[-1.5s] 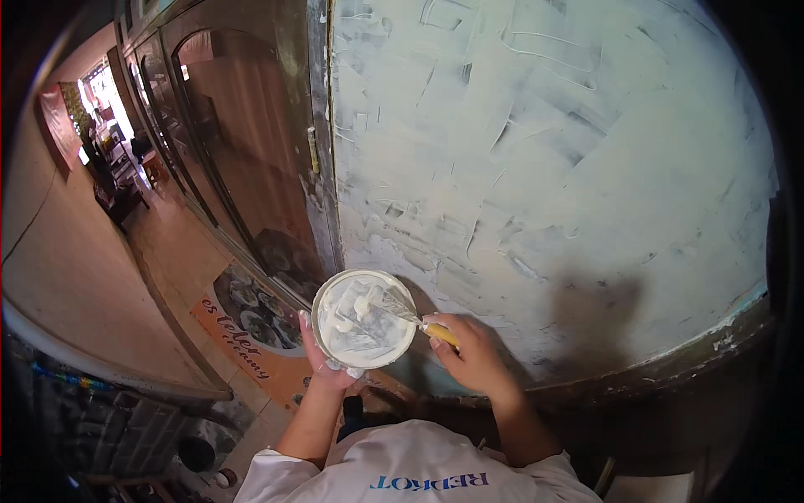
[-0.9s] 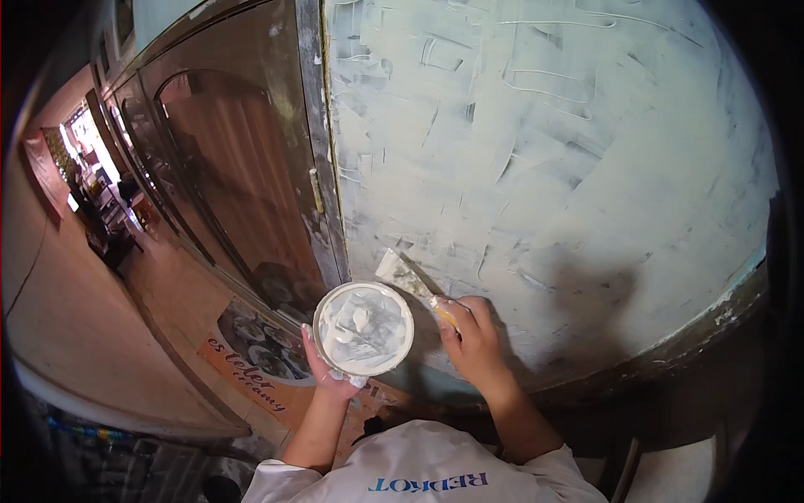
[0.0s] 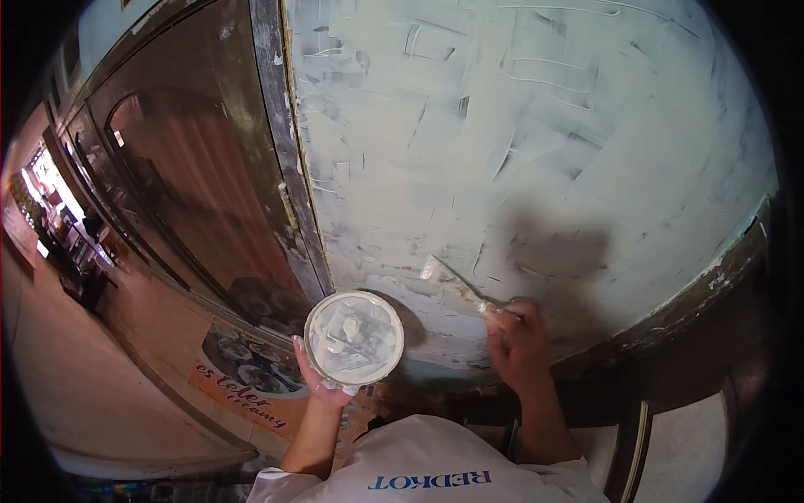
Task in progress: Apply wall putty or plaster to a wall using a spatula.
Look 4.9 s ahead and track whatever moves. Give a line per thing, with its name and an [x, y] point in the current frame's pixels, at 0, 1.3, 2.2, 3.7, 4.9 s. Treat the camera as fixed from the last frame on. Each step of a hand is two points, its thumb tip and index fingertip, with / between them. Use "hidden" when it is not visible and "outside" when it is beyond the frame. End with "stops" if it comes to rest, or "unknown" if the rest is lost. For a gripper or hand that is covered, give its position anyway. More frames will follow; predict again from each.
round white putty tub: [354, 337] [370, 343] hidden [386, 344] [375, 342]
yellow-handled putty spatula: [467, 290] [510, 316] [527, 321] [510, 281] [548, 255]
left hand: [293, 339]/[334, 312] [307, 341]/[353, 317] unknown
right hand: [496, 326]/[491, 307] [514, 343]/[522, 330] [537, 345]/[544, 332] [527, 302]/[534, 301] [574, 273]/[571, 271]

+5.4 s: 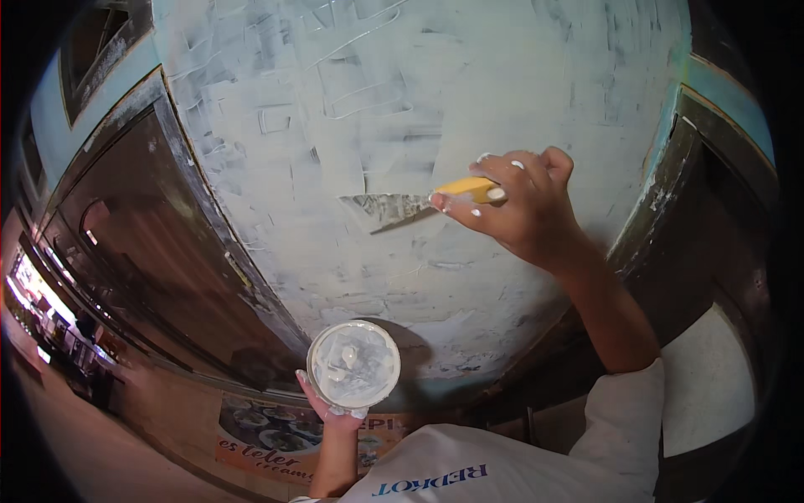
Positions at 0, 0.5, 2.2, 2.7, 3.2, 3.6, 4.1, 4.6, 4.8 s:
round white putty tub: [353, 365] [352, 362] [347, 357] [348, 362] [351, 361] [345, 365] [369, 364] [376, 366] [375, 368]
yellow-handled putty spatula: [421, 202] [417, 176] [578, 79] [569, 113] [562, 160] [557, 263] [549, 223] [499, 325] [511, 324]
left hand: [296, 386]/[326, 346] [300, 378]/[325, 342] [294, 366]/[323, 336] [303, 387]/[309, 352] [295, 376]/[316, 342] [290, 380]/[315, 349] [317, 380]/[334, 344] [325, 382]/[351, 346] unknown
right hand: [471, 207]/[451, 206] [472, 168]/[442, 173] [628, 108]/[626, 80] [600, 165]/[607, 141] [571, 213]/[586, 193] [548, 299]/[566, 287] [540, 275]/[561, 253] [498, 356]/[508, 335] [506, 345]/[509, 328]

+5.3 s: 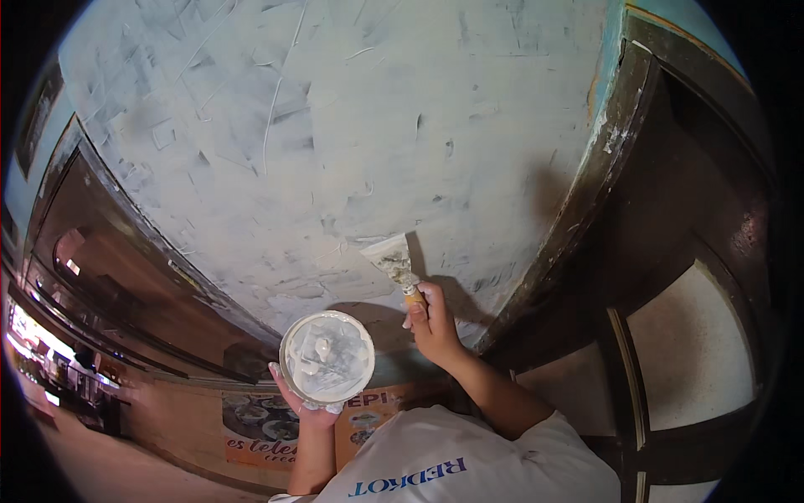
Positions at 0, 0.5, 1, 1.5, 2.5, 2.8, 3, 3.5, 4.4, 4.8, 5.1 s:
round white putty tub: [327, 357] [314, 361] [302, 365] [313, 356] [366, 340] [367, 341] [369, 340] [368, 342] [360, 345] [358, 350] [368, 349]
yellow-handled putty spatula: [402, 273] [397, 262] [399, 279] [407, 290] [445, 283] [457, 308] [458, 308] [444, 286] [447, 300] [455, 316] [443, 296]
right hand: [413, 301]/[414, 290] [401, 289]/[399, 295] [404, 301]/[402, 304] [412, 316]/[411, 315] [448, 310]/[447, 309] [456, 324]/[459, 321] [460, 320]/[464, 312] [445, 307]/[453, 301] [447, 315]/[447, 318] [454, 330]/[455, 328] [444, 316]/[446, 313]

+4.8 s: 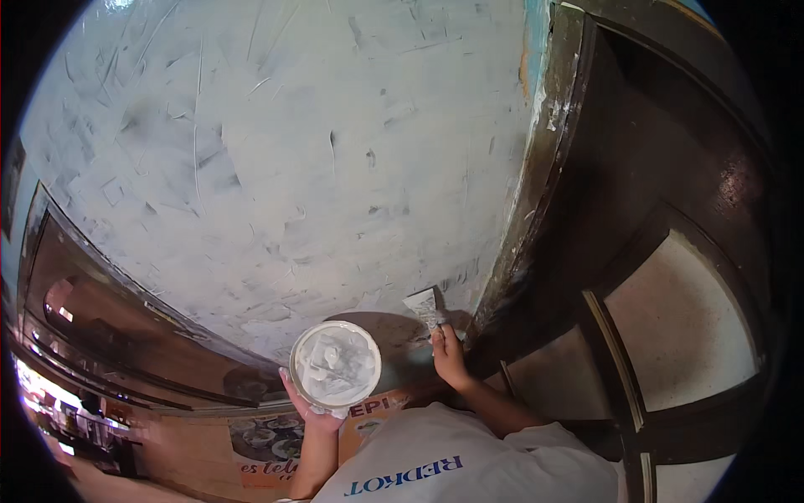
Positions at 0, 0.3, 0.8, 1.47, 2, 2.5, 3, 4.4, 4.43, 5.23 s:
round white putty tub: [334, 365] [344, 363] [353, 362] [364, 361] [368, 354] [377, 355] [377, 351] [367, 366] [367, 364] [378, 363]
yellow-handled putty spatula: [431, 318] [414, 300] [427, 309] [435, 310] [424, 334] [409, 341] [408, 335] [435, 300] [436, 303] [468, 318]
right hand: [430, 332]/[433, 330] [418, 320]/[420, 316] [426, 327]/[424, 327] [438, 324]/[438, 323] [452, 345]/[447, 342] [435, 353]/[428, 343] [439, 352]/[435, 335] [433, 320]/[442, 313] [432, 322]/[441, 316] [466, 336]/[472, 326]

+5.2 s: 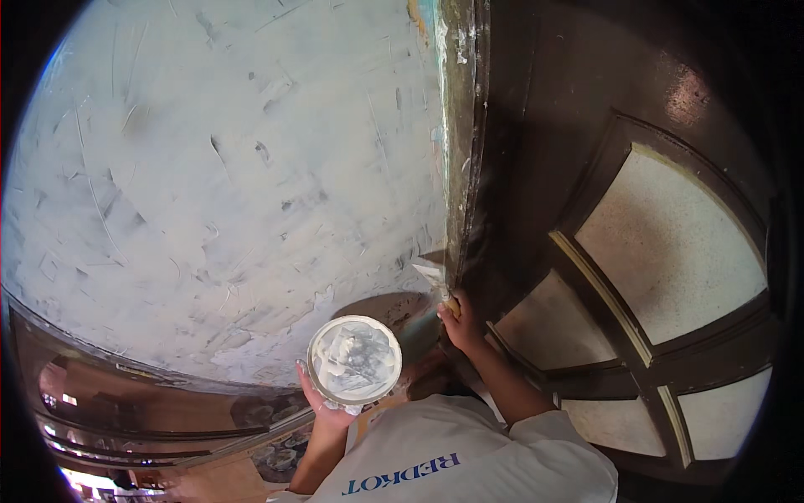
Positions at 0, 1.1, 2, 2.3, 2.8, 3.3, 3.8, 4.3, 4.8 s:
round white putty tub: [354, 360] [352, 373] [355, 373] [357, 374] [363, 373] [357, 382] [366, 371] [384, 361] [383, 365]
yellow-handled putty spatula: [440, 287] [421, 275] [410, 281] [431, 265] [436, 273] [416, 291] [426, 303] [428, 292] [432, 301]
left hand: [299, 384]/[329, 347] [295, 385]/[325, 354] [298, 384]/[330, 356] [301, 392]/[331, 357] [306, 392]/[336, 356] [306, 395]/[330, 364] [316, 380]/[345, 353] [336, 364]/[367, 343] [336, 370]/[365, 347]
right hand: [442, 305]/[446, 293] [419, 289]/[427, 282] [410, 297]/[416, 287] [430, 286]/[435, 274] [435, 291]/[439, 281] [417, 302]/[421, 298] [426, 315]/[430, 306] [431, 305]/[436, 293] [427, 312]/[434, 308]

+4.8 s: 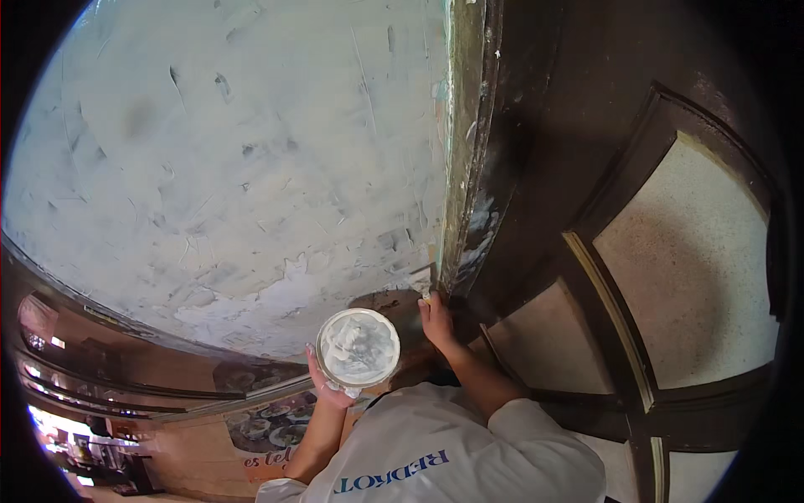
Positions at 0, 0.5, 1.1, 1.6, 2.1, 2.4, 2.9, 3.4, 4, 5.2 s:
round white putty tub: [358, 348] [349, 350] [320, 347] [318, 359] [291, 371] [294, 374] [284, 376] [278, 389] [280, 393] [285, 390]
yellow-handled putty spatula: [425, 288] [417, 301] [357, 315] [324, 342] [285, 351] [300, 354] [295, 360] [276, 347] [275, 332] [298, 328]
left hand: [307, 346]/[342, 326] [296, 350]/[332, 328] [269, 359]/[297, 331] [271, 378]/[294, 349] [250, 390]/[270, 361] [254, 390]/[276, 362] [250, 396]/[268, 368] [249, 408]/[261, 383] stops
right hand: [417, 299]/[425, 295] [421, 314]/[429, 307] [382, 317]/[375, 299] [351, 340]/[339, 326] [310, 355]/[293, 343] [323, 355]/[305, 345] [310, 352]/[306, 351] [289, 353]/[286, 342] [293, 340]/[290, 329] [311, 337]/[312, 326]

